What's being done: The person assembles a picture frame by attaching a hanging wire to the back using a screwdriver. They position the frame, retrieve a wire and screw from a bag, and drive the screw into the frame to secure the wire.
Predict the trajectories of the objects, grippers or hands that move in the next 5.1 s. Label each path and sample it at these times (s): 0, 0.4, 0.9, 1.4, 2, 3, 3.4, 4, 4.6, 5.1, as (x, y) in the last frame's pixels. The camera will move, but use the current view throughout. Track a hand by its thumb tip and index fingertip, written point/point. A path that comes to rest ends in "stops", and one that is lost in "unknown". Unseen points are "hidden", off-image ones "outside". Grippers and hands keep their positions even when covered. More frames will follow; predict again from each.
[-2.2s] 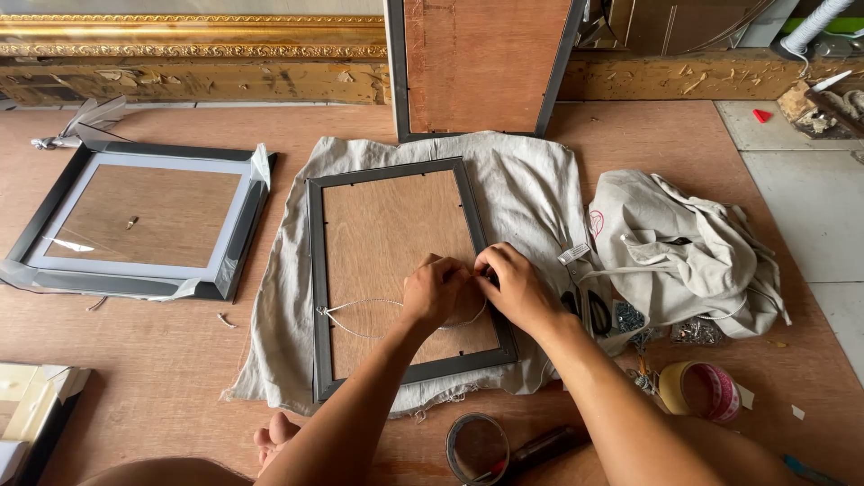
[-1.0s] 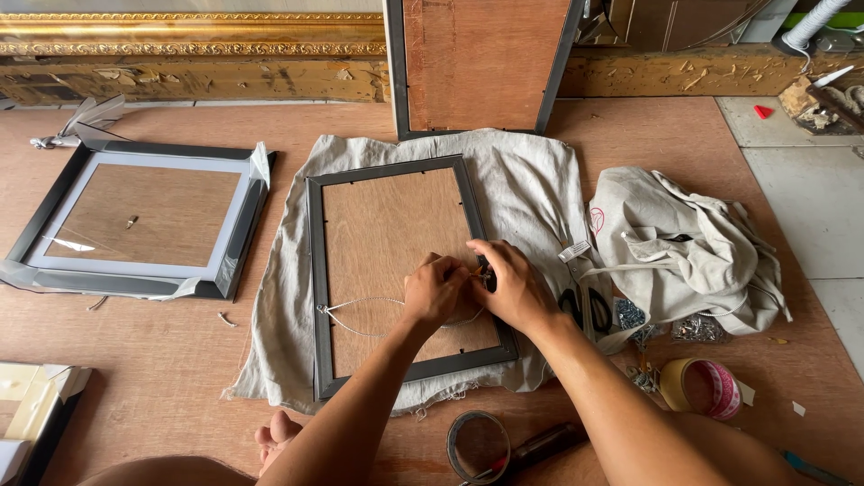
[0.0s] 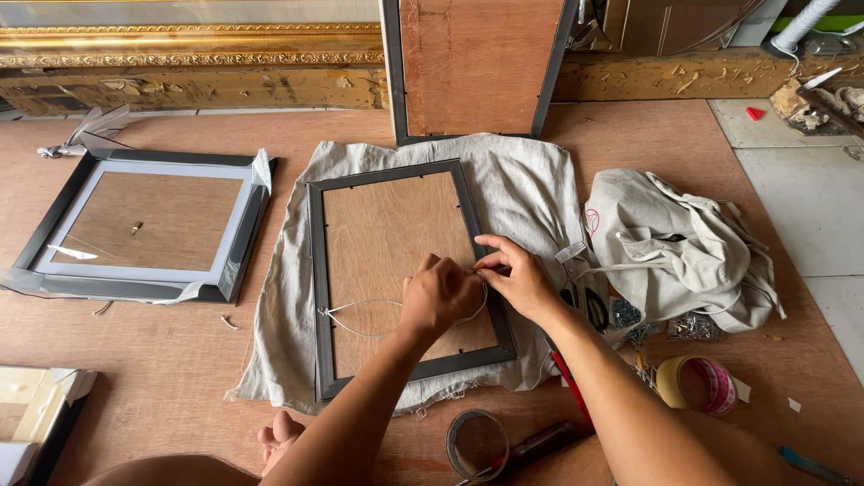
left hand: (479, 283)/(462, 284) (459, 283)/(454, 286) (475, 291)/(465, 283) (463, 280)/(464, 285) stops
right hand: (480, 274)/(474, 240) (478, 273)/(472, 241) (476, 279)/(468, 245) (477, 275)/(469, 246) (476, 272)/(469, 267) (460, 294)/(479, 283) (469, 282)/(471, 276) (472, 268)/(470, 270) (478, 278)/(469, 278) (476, 283)/(480, 286)

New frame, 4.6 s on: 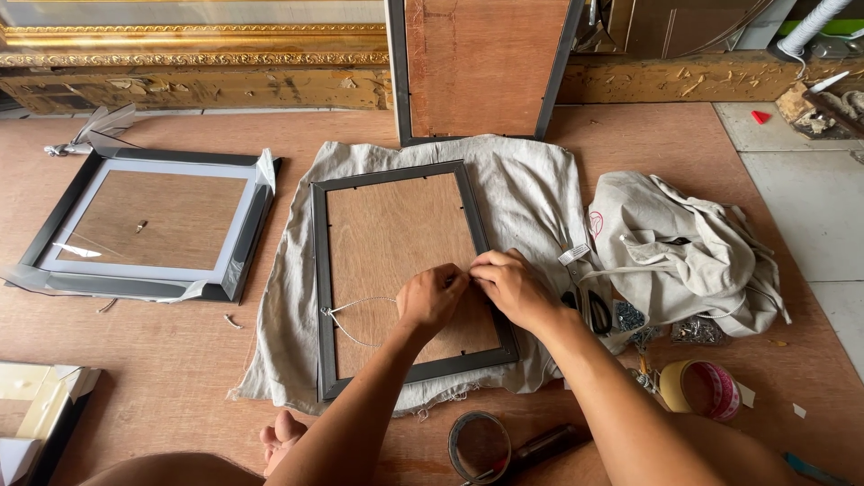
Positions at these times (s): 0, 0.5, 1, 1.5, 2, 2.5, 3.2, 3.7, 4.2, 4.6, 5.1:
black picture frame with light wood backing: (408, 275) (408, 275) (408, 275) (403, 281) (410, 274) (407, 215) (230, 149) (158, 199) (168, 211) (169, 217) (163, 207)
white hanging wire: (386, 316) (385, 314) (422, 328) (405, 327) (418, 309) (414, 236) (286, 155) (225, 190) (230, 207) (234, 216) (225, 214)
left hand: (469, 278)/(464, 289) (466, 280)/(460, 286) (430, 317)/(415, 309) (332, 325)/(320, 323) (316, 300)/(315, 322) (309, 259)/(316, 254) (150, 321)/(126, 300) (242, 359)/(220, 291) (223, 379)/(236, 320) (234, 374)/(217, 379) (204, 366)/(199, 301)
right hand: (481, 280)/(472, 279) (479, 285)/(483, 287) (496, 277)/(489, 263) (490, 310)/(502, 296) (512, 302)/(512, 288) (597, 262)/(521, 274) (301, 203)/(303, 184) (217, 210)/(233, 218) (216, 226)/(236, 236) (217, 224)/(260, 233) (289, 294)/(303, 295)

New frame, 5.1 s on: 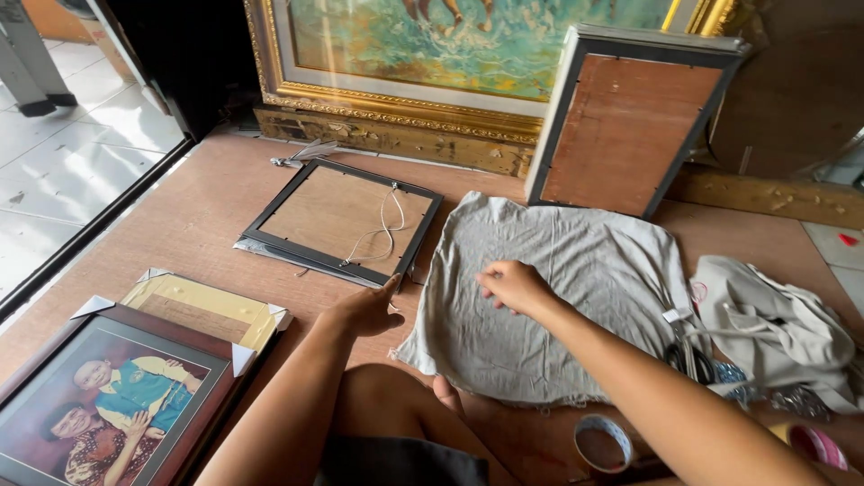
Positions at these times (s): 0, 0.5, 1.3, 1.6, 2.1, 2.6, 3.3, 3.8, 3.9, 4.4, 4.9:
black picture frame with reddish backing: (628, 136) (628, 136) (628, 136) (628, 136) (618, 138) (619, 142) (671, 121) (523, 233) (508, 233) (538, 286) (559, 228)
left hand: (400, 323)/(398, 278) (646, 400)/(650, 379) (562, 200)/(579, 208) (426, 217)/(446, 209) (483, 213)/(516, 194) (487, 211)/(512, 206) (528, 245)/(545, 244) (459, 272)/(471, 316) (444, 264)/(452, 300) (475, 280)/(464, 284) (521, 252)/(487, 251)
right hand: (480, 281)/(481, 287) (692, 320)/(678, 351) (657, 371)/(651, 374) (608, 306)/(605, 309) (638, 83)/(651, 32) (629, 89)/(647, 31) (774, 87)/(818, 82) (620, 306)/(634, 309) (665, 306)/(634, 316) (640, 360)/(644, 350) (657, 328)/(659, 320)

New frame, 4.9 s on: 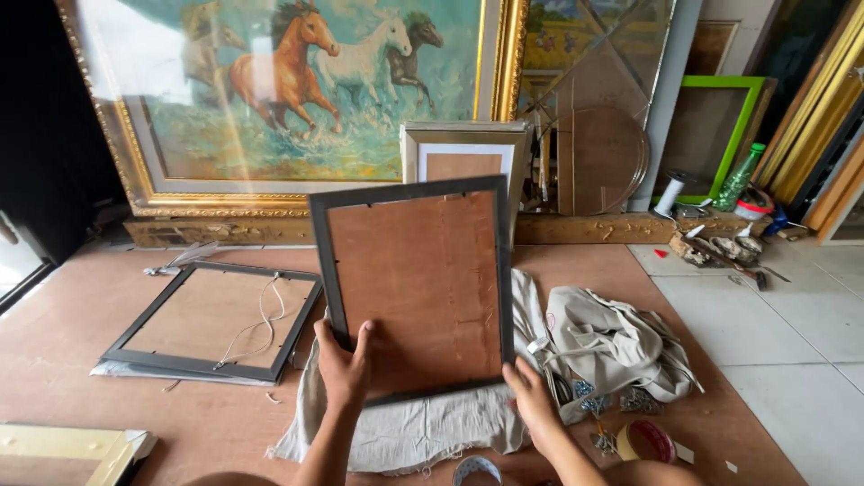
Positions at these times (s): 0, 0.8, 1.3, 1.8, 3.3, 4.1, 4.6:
black picture frame with reddish backing: (417, 293) (442, 295) (426, 352) (424, 350) (424, 365) stops
left hand: (368, 324)/(342, 328) (394, 320)/(367, 322) (365, 369)/(357, 380) (375, 357)/(344, 353) (600, 421)/(604, 420) (604, 386)/(602, 387) (604, 396)/(602, 397)
right hand: (506, 365)/(517, 357) (520, 338)/(524, 343) (496, 363)/(501, 359) (477, 365)/(492, 363) (643, 398)/(649, 409) (641, 390)/(644, 391) (626, 390)/(621, 393)

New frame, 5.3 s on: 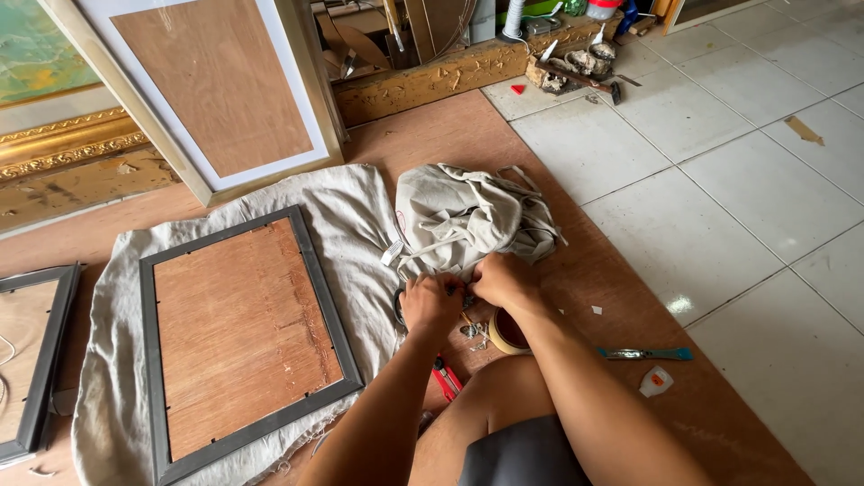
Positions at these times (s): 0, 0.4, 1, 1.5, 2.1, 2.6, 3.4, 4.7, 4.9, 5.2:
left hand: (460, 291)/(460, 289) (458, 291)/(459, 289) (462, 292)/(462, 289) (465, 295)/(462, 291) (491, 307)/(490, 300) (482, 271)/(481, 264) (490, 286)/(495, 286) (161, 416)/(162, 407) (174, 413)/(172, 417) (166, 440)/(158, 430)
right hand: (469, 285)/(474, 286) (471, 287)/(477, 291) (487, 260)/(481, 270) (504, 277)/(505, 273) (512, 277)/(505, 275) (507, 264)/(514, 273) (505, 248)/(502, 258) (363, 336)/(370, 351) (354, 350)/(356, 347) (360, 427)/(360, 397)

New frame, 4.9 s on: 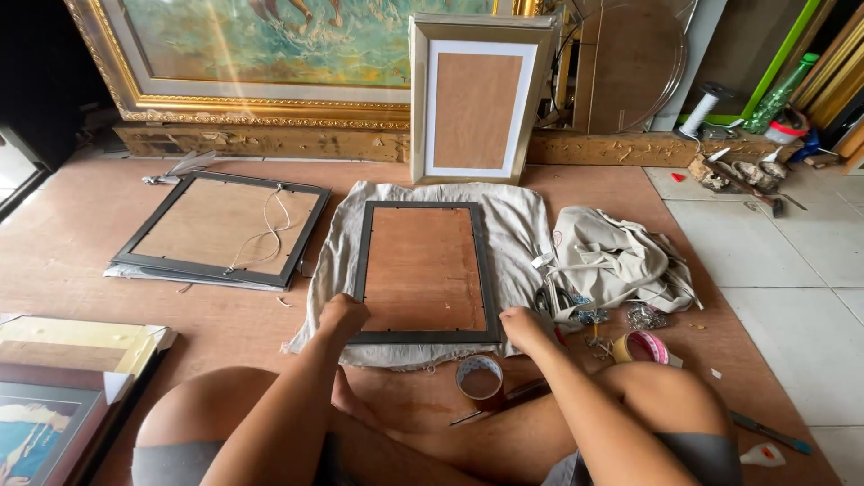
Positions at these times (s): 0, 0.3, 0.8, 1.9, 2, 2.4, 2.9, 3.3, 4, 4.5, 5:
small metal hanger: hidden hidden hidden hidden hidden (475, 305) (457, 301) (458, 308) (456, 310) (436, 306) (452, 301)
left hand: (362, 306)/(352, 311) (355, 319)/(353, 311) (360, 366)/(356, 361) (347, 329)/(336, 312) (352, 323)/(333, 315) (428, 286)/(437, 290) (443, 308)/(458, 294) (451, 312)/(452, 307) (458, 311)/(456, 313) (445, 308)/(442, 303) (442, 303)/(450, 305)
right hand: (499, 315)/(496, 317) (501, 363)/(503, 344) (500, 351)/(500, 352) (498, 332)/(490, 330) (499, 331)/(491, 333) (485, 303)/(476, 304) (462, 307)/(453, 301) (457, 307)/(451, 301) (457, 307)/(456, 314) (470, 320)/(456, 306) (455, 302)/(439, 289)

